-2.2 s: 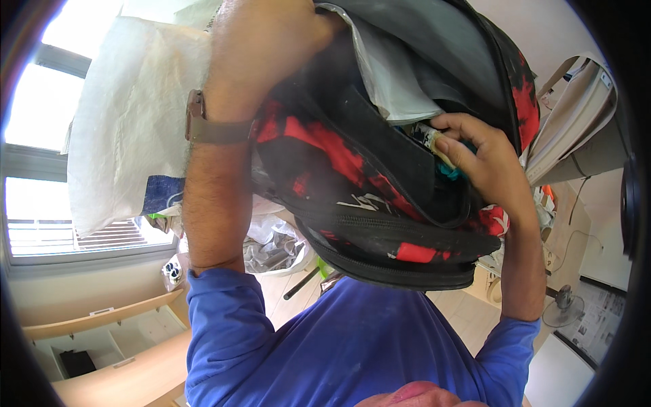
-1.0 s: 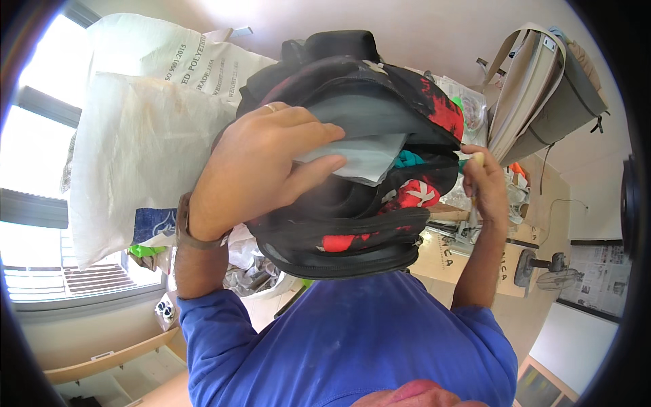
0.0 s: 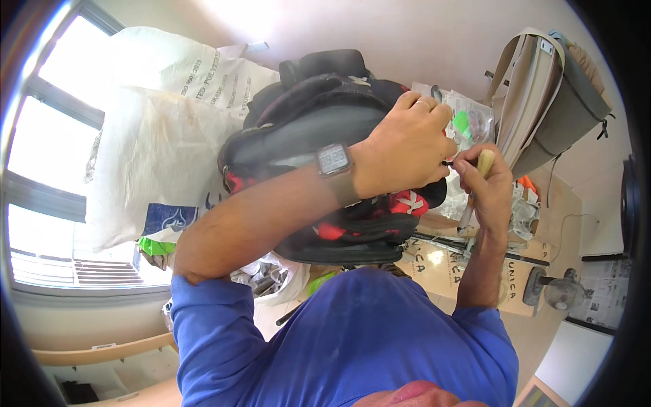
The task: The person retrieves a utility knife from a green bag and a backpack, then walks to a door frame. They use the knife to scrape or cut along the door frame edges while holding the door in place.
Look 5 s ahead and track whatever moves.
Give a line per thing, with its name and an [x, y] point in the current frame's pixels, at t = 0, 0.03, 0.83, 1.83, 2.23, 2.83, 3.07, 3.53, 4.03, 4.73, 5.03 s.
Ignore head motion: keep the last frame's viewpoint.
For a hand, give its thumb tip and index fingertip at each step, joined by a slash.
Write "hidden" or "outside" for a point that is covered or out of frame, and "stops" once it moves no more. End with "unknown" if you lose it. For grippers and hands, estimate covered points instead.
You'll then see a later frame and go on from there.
black and red backpack: [331, 163] [330, 161] [330, 188] [318, 170] [325, 177] [332, 180] [334, 175] [353, 174] [344, 163] [348, 137] [341, 138]
small white-handled paintbrush: [476, 185] [475, 186] [456, 163] [447, 119] [463, 137] [462, 209] [455, 216] [416, 276] [426, 247] [470, 245] [461, 277]
left hand: [442, 165]/[443, 149] [443, 165]/[443, 150] [451, 137]/[462, 123] [182, 107]/[201, 86] [188, 169]/[195, 153] [301, 238]/[290, 202] [294, 219]/[280, 196] [315, 218]/[299, 183] [316, 218]/[297, 191] [415, 266]/[411, 250] [415, 259]/[407, 249]
right hand: [458, 165]/[464, 158] [457, 164]/[463, 158] [433, 158]/[427, 149] [424, 126]/[423, 115] [436, 134]/[436, 130] [437, 225]/[438, 183] [420, 237]/[431, 177] [399, 269]/[380, 260] [403, 243]/[409, 222] [456, 221]/[460, 206] [441, 246]/[442, 237]

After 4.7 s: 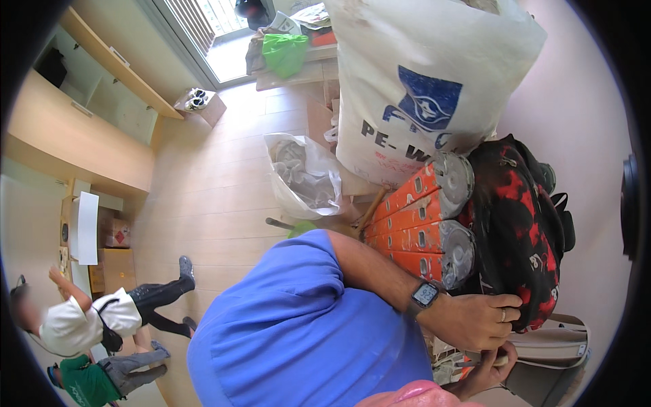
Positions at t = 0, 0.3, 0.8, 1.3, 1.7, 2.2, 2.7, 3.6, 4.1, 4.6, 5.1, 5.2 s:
black and red backpack: [514, 234] [518, 234] [521, 225] [509, 234] [508, 246] [505, 262] [502, 278] stops
small white-handled paintbrush: [480, 362] [484, 374] [423, 368] [357, 352] [308, 334] [193, 329] [186, 318] [248, 356] [255, 360] [322, 357] [338, 348] [341, 341]
left hand: [483, 344]/[493, 335] [486, 341]/[490, 332] [494, 341]/[498, 333] [493, 201]/[486, 189] [287, 339]/[305, 326] [196, 339]/[202, 331] [195, 321]/[197, 314] [254, 362]/[256, 361] [267, 356]/[271, 354] [328, 366]/[325, 359] [345, 357]/[337, 349] [348, 349]/[338, 343]
right hand: [493, 344]/[502, 341] [497, 349]/[503, 347] [494, 326]/[507, 319] [495, 311]/[506, 305] [306, 303]/[306, 295] [188, 329]/[189, 321] [184, 316]/[188, 309] [281, 400]/[284, 396] outside outside [453, 386]/[447, 377] [471, 369]/[465, 360]

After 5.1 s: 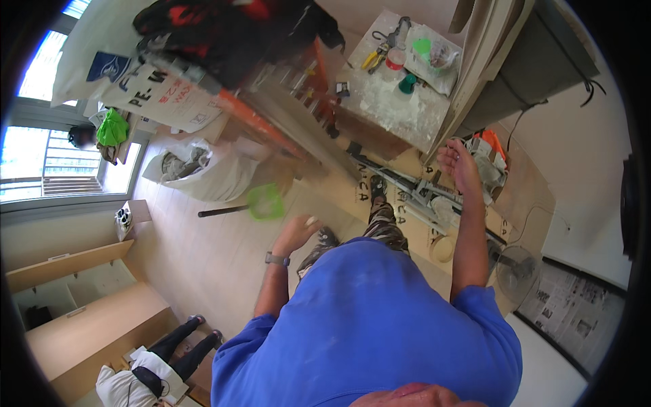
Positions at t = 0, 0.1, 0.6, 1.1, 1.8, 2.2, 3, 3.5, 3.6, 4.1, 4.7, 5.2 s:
small white-handled paintbrush: [308, 224] [309, 217] [311, 277] [320, 253] [328, 256] [331, 247] hidden hidden hidden hidden hidden [296, 247]
clear bag with green-lidded food container: [430, 51] [430, 51] [430, 51] [432, 59] [426, 53] [429, 53] [417, 84] [344, 104] [334, 91] [305, 76] [302, 87] [297, 70]
left hand: [320, 224]/[313, 226] [321, 217]/[313, 222] [319, 270]/[321, 276] [328, 244]/[330, 252] [336, 247]/[337, 258] [337, 242]/[339, 248] [293, 125]/[283, 110] [291, 120]/[289, 108] [288, 130]/[286, 125] [293, 164]/[289, 147] [306, 238]/[303, 231] [304, 233]/[304, 230]
right hand: [458, 140]/[445, 143] [455, 111]/[445, 115] [441, 63]/[436, 71] [444, 66]/[439, 71] [440, 62]/[436, 65] [444, 63]/[433, 68] [443, 95]/[422, 93] [376, 108]/[363, 112] [364, 93]/[352, 98] [314, 52]/[306, 55] [301, 59]/[302, 59] [426, 81]/[418, 84]

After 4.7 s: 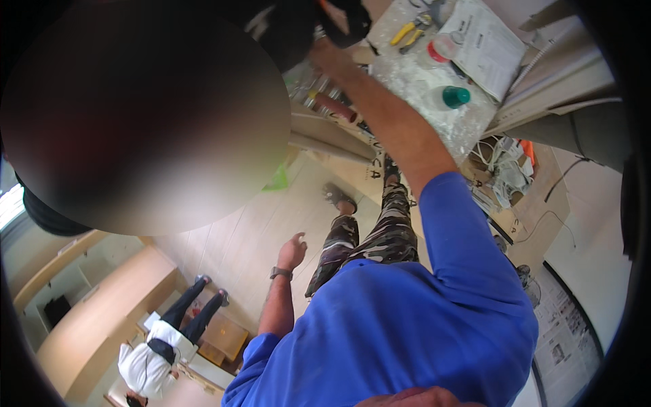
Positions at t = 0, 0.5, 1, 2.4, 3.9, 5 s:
small white-handled paintbrush: hidden [295, 247] [315, 238] [307, 256] [366, 232] [264, 311]
clear bag with green-lidded food container: [303, 77] [293, 61] [293, 61] [293, 61] [293, 61] hidden
stack of printed papers: [482, 47] [482, 47] [477, 57] [509, 40] [492, 86] [492, 86]
left hand: [304, 244]/[302, 233] [303, 233]/[303, 227] [326, 220]/[326, 214] [315, 229]/[317, 232] [293, 246]/[291, 233] [263, 322]/[276, 318]
right hand: [302, 37]/[305, 34] [480, 106]/[467, 103] [486, 89]/[480, 96] [537, 59]/[530, 52] [376, 243]/[383, 235] [250, 303]/[251, 298]

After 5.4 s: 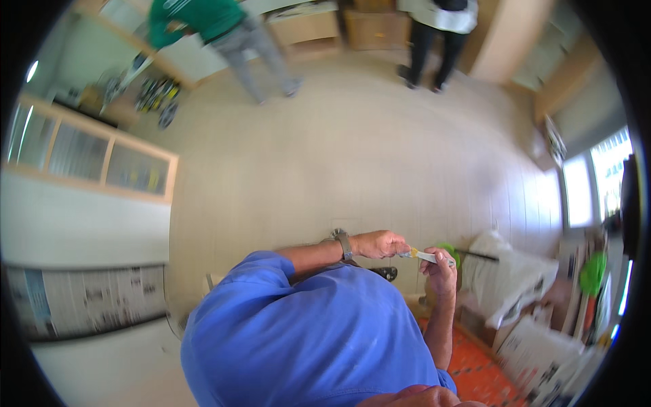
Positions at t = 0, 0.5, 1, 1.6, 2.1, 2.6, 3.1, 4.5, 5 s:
small white-handled paintbrush: [421, 255] [352, 151] [380, 148] [254, 97] [222, 84] [198, 75] hidden [126, 140] [126, 161]
left hand: [408, 248]/[399, 256] [312, 165]/[316, 176] [258, 205]/[260, 206] [229, 193]/[230, 195] [182, 157]/[186, 159] [186, 144]/[189, 144] [163, 124]/[167, 124] [147, 133]/[151, 133] [133, 148]/[137, 149]
right hand: [438, 252]/[425, 252] [366, 139]/[361, 146] [383, 140]/[383, 144] [254, 92]/[258, 93] [266, 113]/[269, 114] [197, 74]/[199, 76] [206, 72]/[208, 72] [126, 141]/[128, 139] [124, 165]/[125, 163]

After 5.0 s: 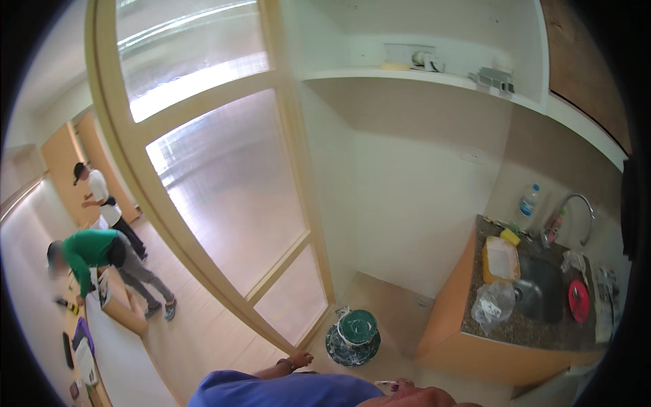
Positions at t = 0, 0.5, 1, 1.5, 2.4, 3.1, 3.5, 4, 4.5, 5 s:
small white-handled paintbrush: [387, 384] [379, 307] [347, 65] [335, 63] [319, 62] [320, 120] [395, 273] [421, 329] [423, 323] [447, 317]
left hand: [311, 357]/[311, 359] [183, 228]/[174, 213] [157, 190]/[140, 187] [139, 207]/[132, 207] [142, 201]/[136, 200] [136, 209]/[126, 207] [133, 206]/[121, 206] [413, 343]/[420, 323] [427, 331]/[426, 333] [451, 325]/[451, 327]
right hand: [397, 378]/[394, 382] [391, 308]/[388, 312] [351, 68]/[351, 63] [306, 8]/[307, 3] [319, 64]/[317, 65] [315, 119]/[317, 119] [388, 266]/[386, 276] [426, 312]/[420, 317] [488, 316]/[494, 300] [498, 312]/[502, 295]

